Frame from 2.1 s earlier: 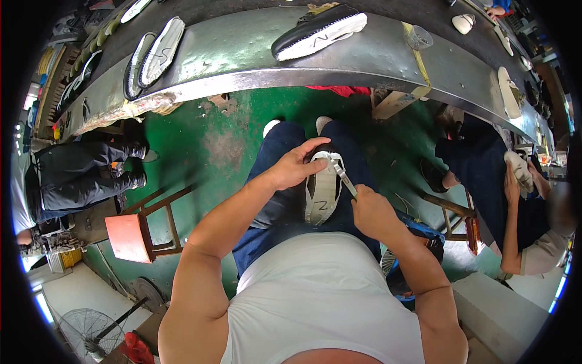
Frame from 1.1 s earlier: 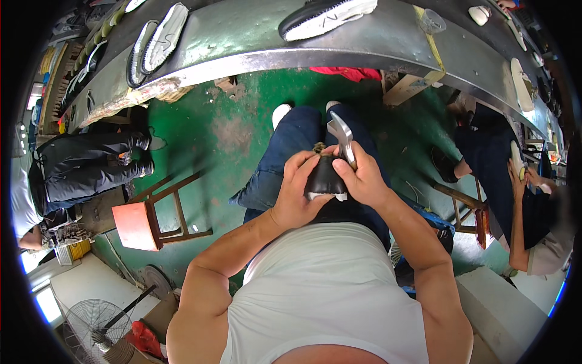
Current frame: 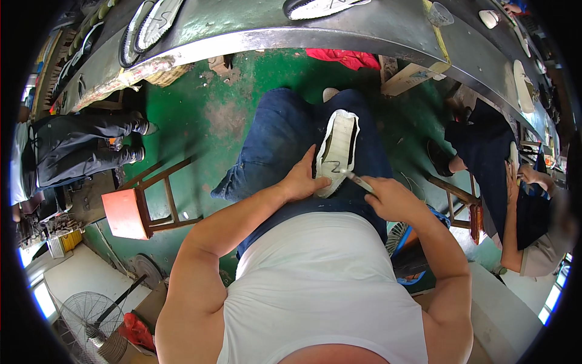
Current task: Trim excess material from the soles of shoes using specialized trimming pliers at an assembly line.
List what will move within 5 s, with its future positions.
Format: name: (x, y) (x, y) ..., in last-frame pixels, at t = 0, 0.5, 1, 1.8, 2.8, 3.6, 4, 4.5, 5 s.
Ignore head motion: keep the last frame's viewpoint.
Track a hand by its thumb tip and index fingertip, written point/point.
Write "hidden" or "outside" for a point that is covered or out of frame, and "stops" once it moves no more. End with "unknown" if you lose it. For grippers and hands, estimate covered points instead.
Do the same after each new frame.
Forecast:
metal shoe pliers: (358, 181) (333, 170) (339, 149) (358, 160) (389, 168) (342, 165) (348, 148) (347, 161) (353, 133)
black shoe with white sole: (336, 152) (330, 146) (330, 147) (343, 145) (324, 129) (329, 153) (333, 148) (336, 146) (333, 151)
left hand: (328, 182)/(313, 145) (305, 145)/(309, 141) (317, 152)/(313, 135) (332, 163)/(338, 140) (325, 139)/(320, 94) (315, 154)/(312, 142) (327, 152)/(317, 132) (327, 154)/(329, 128) (328, 157)/(337, 138)
right hand: (369, 197)/(366, 185) (348, 185)/(351, 177) (353, 164)/(357, 154) (367, 172)/(374, 167) (382, 181)/(381, 178) (355, 183)/(359, 174) (364, 163)/(367, 149) (344, 174)/(344, 180) (356, 137)/(359, 151)

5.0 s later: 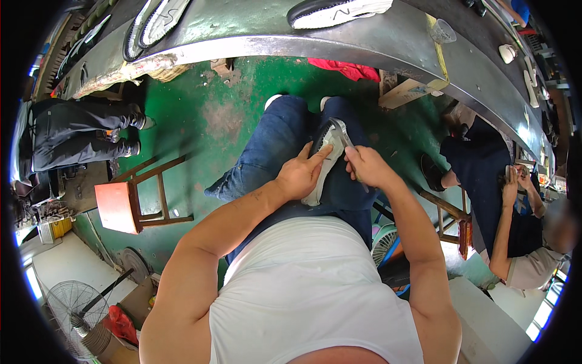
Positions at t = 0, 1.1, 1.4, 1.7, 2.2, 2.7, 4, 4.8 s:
metal shoe pliers: (346, 144) (357, 162) (358, 163) (357, 156) (371, 166) (335, 166) (341, 135) (354, 181)
black shoe with white sole: (325, 160) outside outside outside outside hidden hidden hidden
black shoe with white sole: (338, 12) (338, 12) (338, 12) (338, 16) (317, 150) (308, 167) (317, 158) (320, 146)
left hand: (320, 166)/(330, 147) outside outside outside (329, 134)/(326, 92) (307, 136)/(310, 117) (318, 120)/(321, 105) (324, 128)/(320, 95)
right hand: (349, 147)/(351, 161) (361, 170)/(350, 180) (361, 170)/(349, 180) (360, 164)/(348, 176) (359, 187)/(355, 176) (332, 187)/(328, 183) (340, 154)/(348, 157) (358, 193)/(355, 183)

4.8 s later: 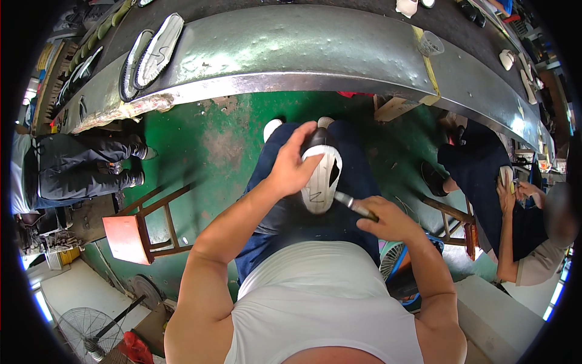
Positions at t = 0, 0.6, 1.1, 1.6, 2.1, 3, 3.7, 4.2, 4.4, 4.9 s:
metal shoe pliers: (355, 206) hidden hidden (343, 227) (343, 227) (343, 227) (375, 190) (367, 185) (347, 206) (326, 204)
black shoe with white sole: (320, 175) (328, 198) (327, 199) (330, 191) (324, 188) (335, 159) (318, 184) (326, 187) stops
left hand: (322, 158)/(315, 125) (338, 221)/(328, 171) (309, 172)/(318, 163) (313, 162)/(320, 156) (311, 158)/(322, 157) (318, 165)/(320, 141) (303, 171)/(305, 177) (314, 207)/(320, 175) (313, 208)/(311, 175) (300, 171)/(311, 173)
right hand: (360, 216)/(357, 206) (341, 182)/(323, 187) (340, 190)/(329, 203) (337, 189)/(329, 175) (331, 180)/(327, 166) (347, 169)/(345, 131) (364, 204)/(366, 203) (364, 203)/(364, 198) (356, 221)/(357, 212) (339, 218)/(342, 208)

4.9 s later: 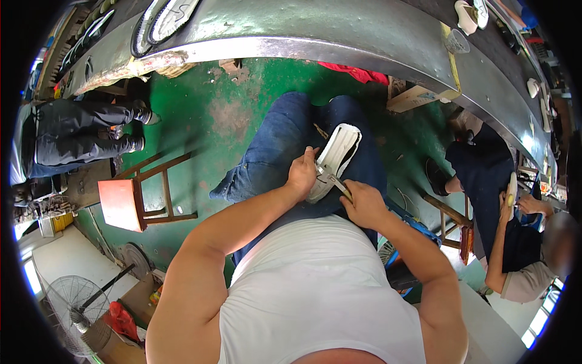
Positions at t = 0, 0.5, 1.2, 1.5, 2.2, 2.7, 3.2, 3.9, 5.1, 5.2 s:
metal shoe pliers: (335, 181) (355, 174) (343, 175) (352, 183) (377, 182) (362, 173) (361, 165) (366, 172) (354, 202) (356, 199)
left hand: (309, 146)/(319, 151) (332, 166)/(338, 145) (327, 185)/(318, 154) (327, 193)/(318, 154) (340, 162)/(334, 128) (327, 154)/(323, 153) (329, 153)/(327, 153) (339, 147)/(325, 139) (341, 165)/(329, 141) (339, 172)/(326, 141)
right hand: (345, 198)/(349, 189) (366, 190)/(369, 181) (351, 187)/(356, 184) (353, 190)/(355, 188) (372, 204)/(369, 194) (366, 194)/(369, 189) (367, 184)/(372, 187) (365, 185)/(360, 194) (359, 213)/(363, 207) (360, 215)/(365, 211)

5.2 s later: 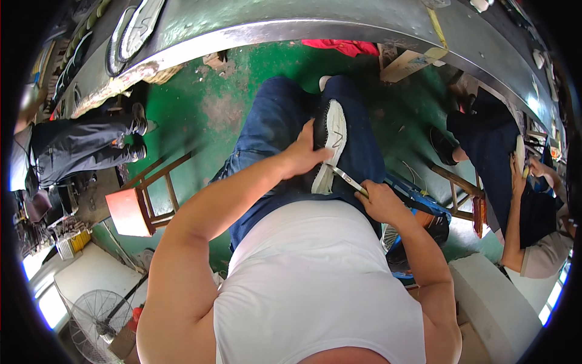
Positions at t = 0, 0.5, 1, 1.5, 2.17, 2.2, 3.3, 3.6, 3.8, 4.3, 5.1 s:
metal shoe pliers: (348, 180) (338, 191) (359, 180) (379, 113) (476, 35) (477, 36) (473, 39) (471, 37) (480, 32) (367, 134) (334, 150)
black shoe with white sole: (328, 147) (324, 147) (326, 151) (320, 145) outside outside outside outside outside outside hidden
black shoe with white sole: hidden hidden hidden hidden outside outside outside outside outside outside (299, 153)
left hand: (329, 153)/(314, 122) (326, 157)/(307, 123) (322, 182)/(297, 139) (327, 123)/(310, 114) outside outside outside outside outside outside (305, 124)/(302, 98)
right hand: (357, 196)/(363, 191) (360, 202)/(360, 193) (364, 196)/(370, 200) (386, 131)/(387, 133) (476, 44)/(487, 46) (476, 45)/(487, 47) (471, 49)/(484, 50) (472, 45)/(484, 47) (474, 45)/(487, 47) (360, 156)/(359, 155) (334, 176)/(327, 170)

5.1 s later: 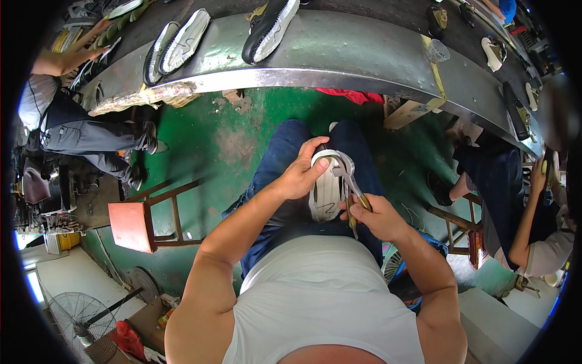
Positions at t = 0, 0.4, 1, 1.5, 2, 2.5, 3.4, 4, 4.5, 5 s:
metal shoe pliers: (351, 186) (349, 173) (376, 194) (362, 169) (345, 178) (370, 146) (355, 204) (343, 200) (358, 186) (363, 173)
black shoe with white sole: (326, 185) (326, 180) (333, 166) (345, 190) (340, 189) (340, 170) (347, 187) (339, 176) (346, 176) (349, 172)
left hand: (327, 162)/(324, 139) (327, 155)/(331, 139) (332, 175)/(324, 133) (336, 219)/(340, 167) (328, 203)/(333, 159) (334, 160)/(329, 156) (328, 216)/(323, 179) (314, 175)/(318, 173) (332, 189)/(335, 170) (339, 193)/(348, 171)
right hand: (351, 207)/(343, 203) (349, 192)/(351, 192) (366, 214)/(365, 203) (349, 189)/(351, 176) (337, 212)/(348, 170) (347, 172)/(357, 161) (373, 214)/(371, 203) (361, 209)/(362, 199) (369, 196)/(369, 185) (362, 178)/(369, 180)

